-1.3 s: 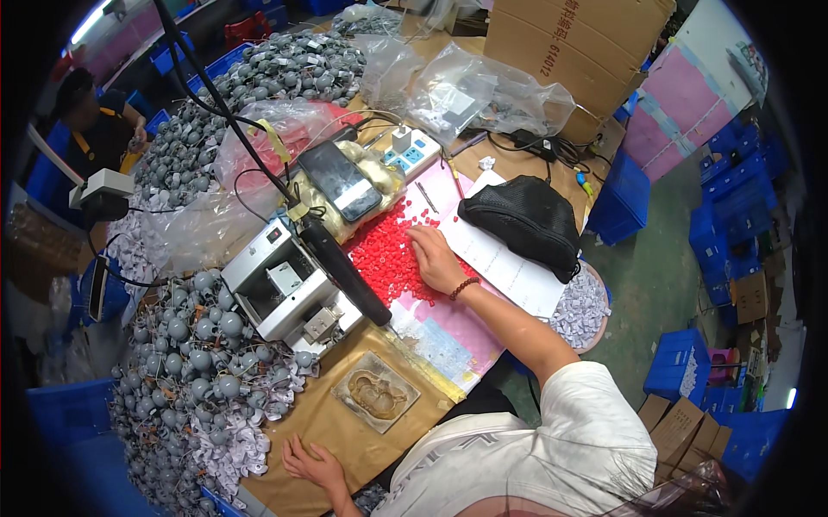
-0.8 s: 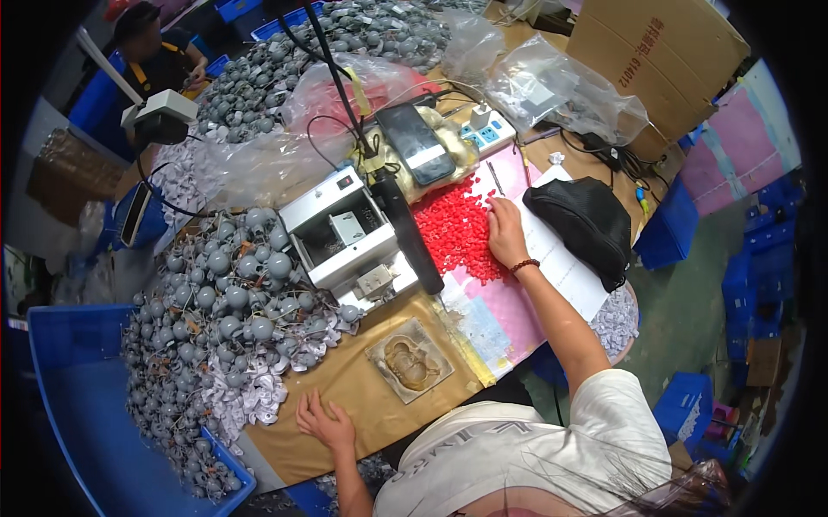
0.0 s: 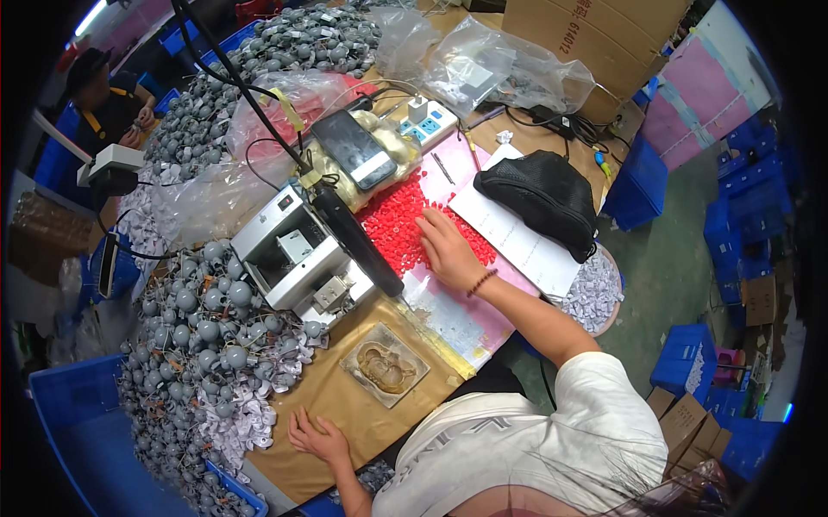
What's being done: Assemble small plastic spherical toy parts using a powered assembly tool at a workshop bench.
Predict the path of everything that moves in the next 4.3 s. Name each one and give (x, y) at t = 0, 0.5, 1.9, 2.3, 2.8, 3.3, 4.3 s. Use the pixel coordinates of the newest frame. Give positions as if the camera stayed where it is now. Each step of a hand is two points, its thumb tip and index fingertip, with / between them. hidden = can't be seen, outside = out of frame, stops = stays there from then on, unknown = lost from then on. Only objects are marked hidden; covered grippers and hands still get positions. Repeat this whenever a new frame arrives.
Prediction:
right hand: (427, 242)/(423, 223) (502, 298)/(506, 273) (447, 235)/(474, 199) (438, 210)/(451, 188) (425, 226)/(425, 206) (447, 277)/(462, 236) (434, 256)/(441, 222)

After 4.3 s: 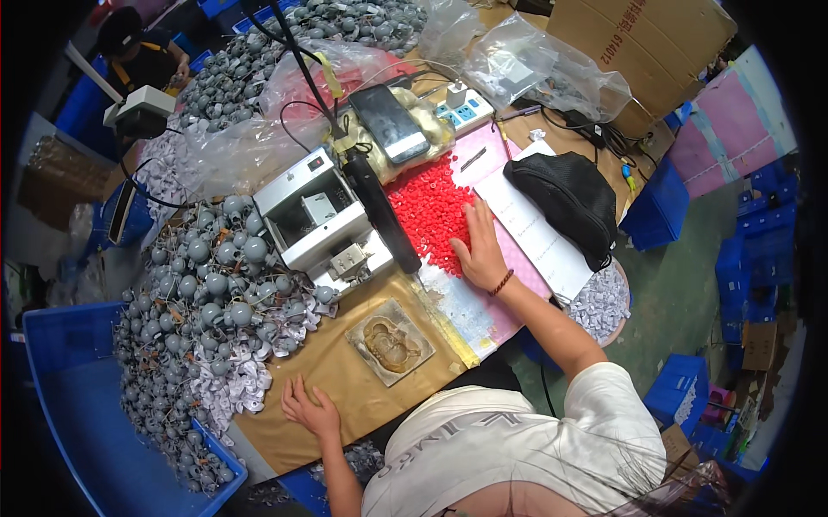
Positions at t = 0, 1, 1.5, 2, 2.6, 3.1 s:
black corded electric screwdriver: (379, 209) (379, 209) (382, 210) (290, 294) (302, 301) (302, 298)
right hand: (452, 241)/(464, 208) (415, 239)/(409, 230) (375, 221)/(376, 205) (389, 232)/(377, 225) (376, 226)/(369, 219) (375, 226)/(367, 216)

